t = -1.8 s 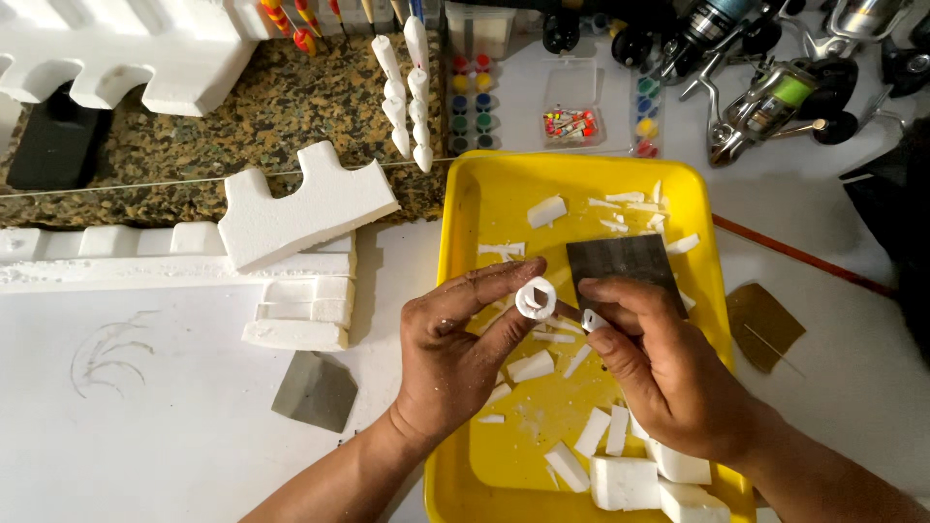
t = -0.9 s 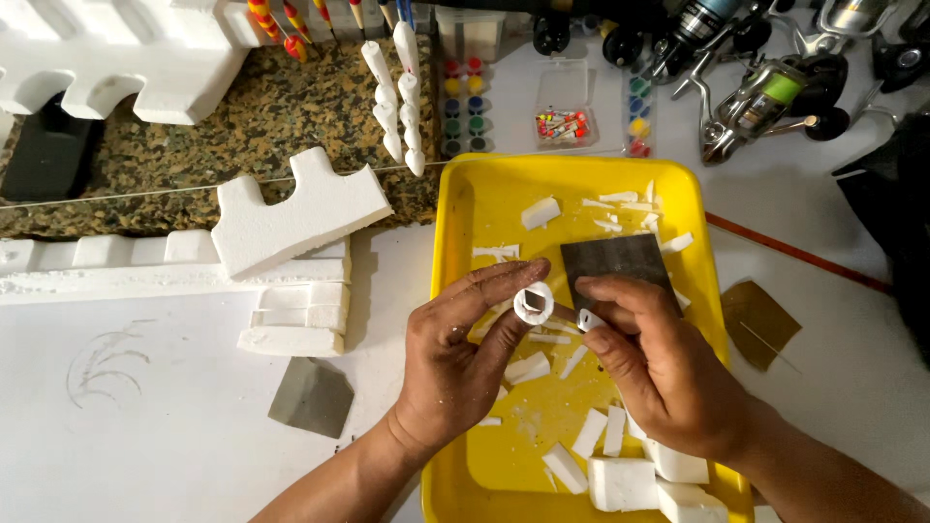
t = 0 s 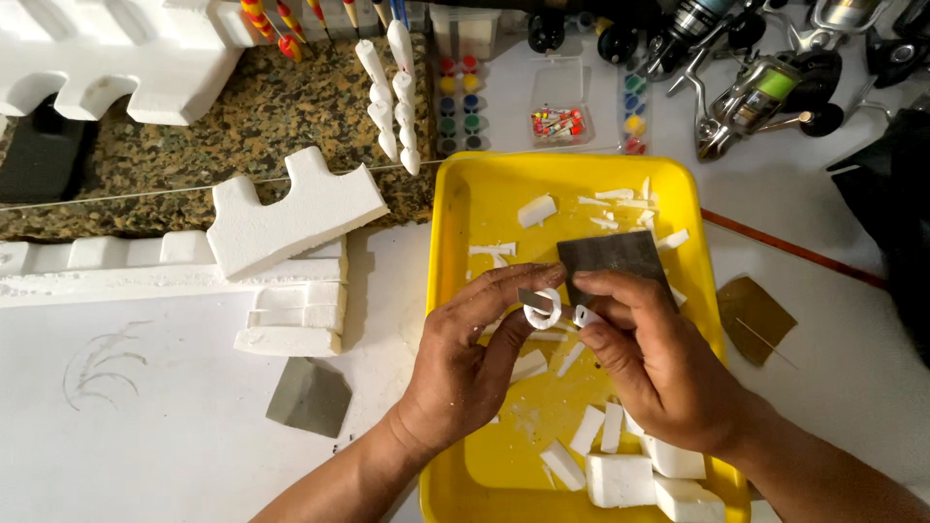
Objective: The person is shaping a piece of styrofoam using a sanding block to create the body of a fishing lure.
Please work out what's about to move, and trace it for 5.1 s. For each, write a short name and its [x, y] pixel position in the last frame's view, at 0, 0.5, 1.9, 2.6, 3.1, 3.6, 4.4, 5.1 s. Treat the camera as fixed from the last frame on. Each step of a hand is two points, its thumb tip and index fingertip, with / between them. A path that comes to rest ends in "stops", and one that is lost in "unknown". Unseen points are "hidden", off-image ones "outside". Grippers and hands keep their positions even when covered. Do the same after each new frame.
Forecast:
small tapered white styrofoam piece: [542, 309] [555, 312] [543, 286] [566, 306] [550, 288] [538, 285] [547, 295] [553, 309]
white craft knife with red end: [586, 317] [590, 315] [591, 359] stops
black sanding block: [615, 264] [615, 264] [615, 264] [615, 264] [615, 264] [610, 295] [606, 301] [603, 292]
left hand: [529, 309]/[558, 280] [535, 311]/[568, 302] [543, 314]/[542, 272] [560, 332]/[559, 302] [552, 314]/[552, 277] [544, 303]/[536, 282] [551, 316]/[548, 291] [555, 330]/[551, 306]
right hand: [593, 338]/[580, 283] [597, 335]/[597, 295] [583, 341]/[577, 290] [573, 319]/[584, 295] [637, 259]/[633, 195] [599, 308]/[597, 253] [605, 338]/[618, 206] [616, 270]/[606, 207]

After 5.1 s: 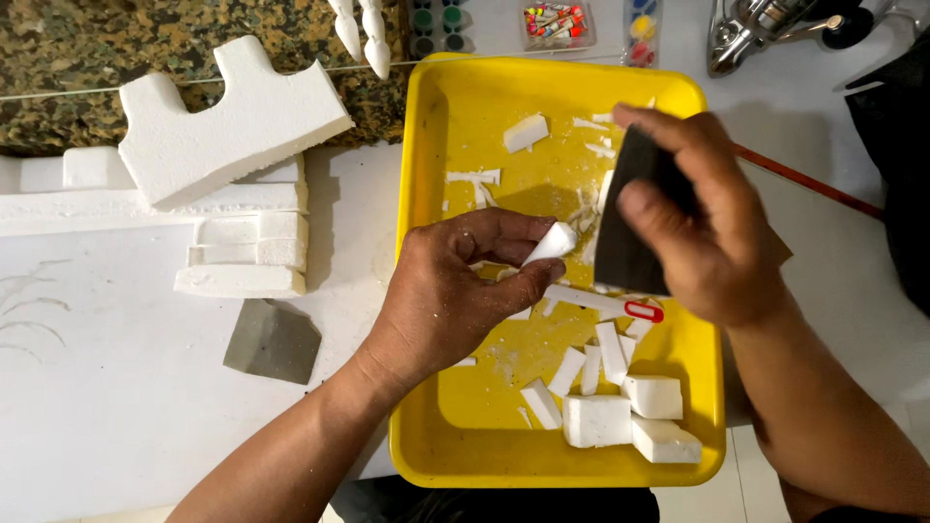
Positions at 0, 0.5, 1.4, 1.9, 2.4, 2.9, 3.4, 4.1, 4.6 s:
small tapered white styrofoam piece: [552, 244] [556, 246] [552, 259] [560, 249] [566, 250] [566, 249] [565, 251] [563, 246] [552, 219]
black sanding block: [634, 221] [619, 265] [608, 285] [622, 264] [645, 244] [650, 249] [630, 285] [662, 223] [671, 186]
left hand: [555, 268]/[550, 241] [559, 273]/[559, 245] [553, 282]/[564, 253] [562, 274]/[570, 251] [560, 272]/[565, 259] [560, 272]/[569, 258] [563, 275]/[576, 259] [550, 265]/[561, 249] [542, 240]/[552, 197]
right hand: [633, 196]/[623, 120] [603, 243]/[582, 182] [589, 248]/[550, 195] [606, 228]/[577, 178] [627, 199]/[598, 152] [627, 207]/[600, 155] [608, 245]/[569, 191] [647, 178]/[628, 123] [634, 273]/[671, 87]

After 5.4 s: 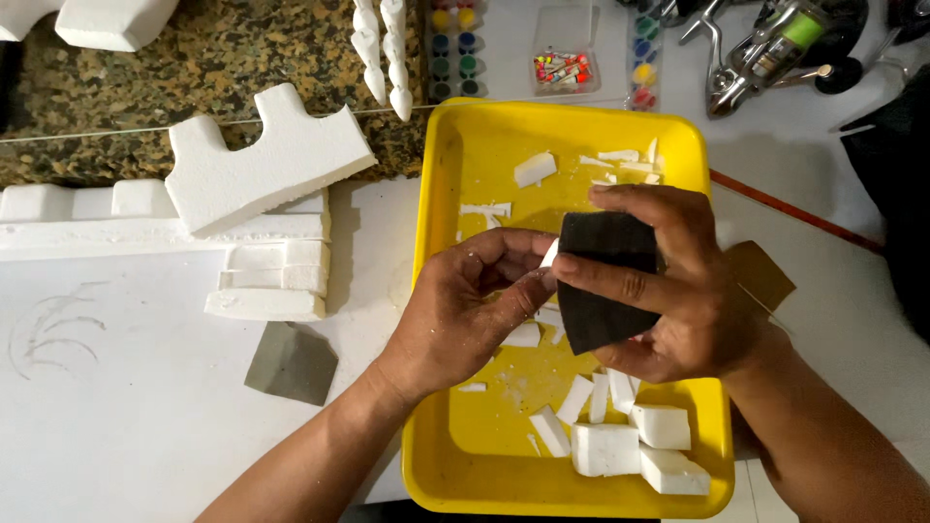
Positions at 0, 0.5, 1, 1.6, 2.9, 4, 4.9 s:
small tapered white styrofoam piece: [551, 253] [555, 252] [557, 268] [568, 263] hidden [561, 269] [565, 269]
black sanding block: [607, 279] [623, 248] [617, 234] [652, 213] [615, 250] [633, 224] [647, 213]
left hand: [550, 277]/[561, 251] [550, 274]/[554, 246] [557, 285]/[559, 263] [556, 282]/[566, 265] stops
right hand: [602, 347]/[561, 263] [633, 311]/[632, 199] [612, 248]/[617, 182] [659, 227]/[667, 152] [604, 281]/[610, 196] [612, 249]/[633, 164] [620, 223]/[651, 141]

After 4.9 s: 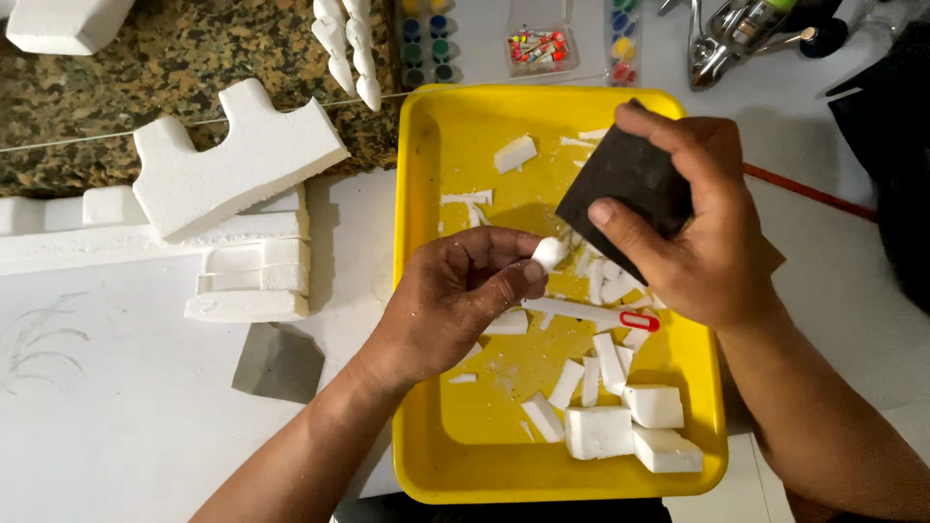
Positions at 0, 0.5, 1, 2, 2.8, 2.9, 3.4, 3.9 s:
small tapered white styrofoam piece: [548, 254] [549, 253] [542, 256] [530, 261] [528, 265] [526, 265] [522, 267] [513, 277]
black sanding block: [626, 192] [627, 201] [594, 231] [617, 198] [610, 208] [621, 198] [598, 228] [582, 242]
left hand: [534, 272]/[544, 255] [537, 272]/[547, 251] [539, 287]/[551, 249] [541, 283]/[533, 256] [541, 285]/[533, 262] [540, 285]/[532, 262] [534, 288]/[534, 265] [524, 303]/[530, 268]
right hand: [599, 204]/[626, 117] [605, 223]/[620, 127] [568, 267]/[582, 164] [583, 226]/[614, 129] [579, 243]/[594, 158] [592, 226]/[619, 127] [573, 271]/[592, 167] [557, 279]/[563, 175]

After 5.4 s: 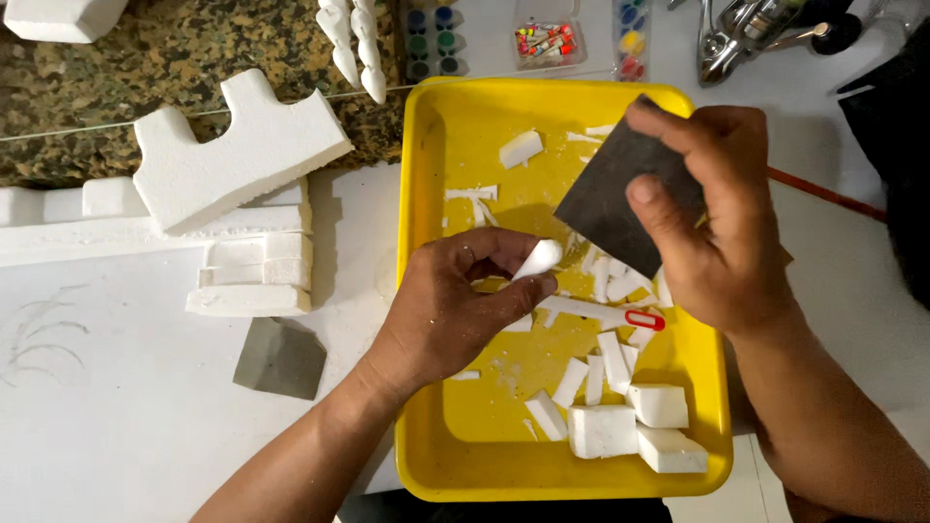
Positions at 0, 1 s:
black sanding block: [629, 189] [606, 242]
left hand: [550, 282]/[542, 266] [535, 264]/[549, 246]
right hand: [642, 186]/[641, 113] [618, 268]/[600, 180]

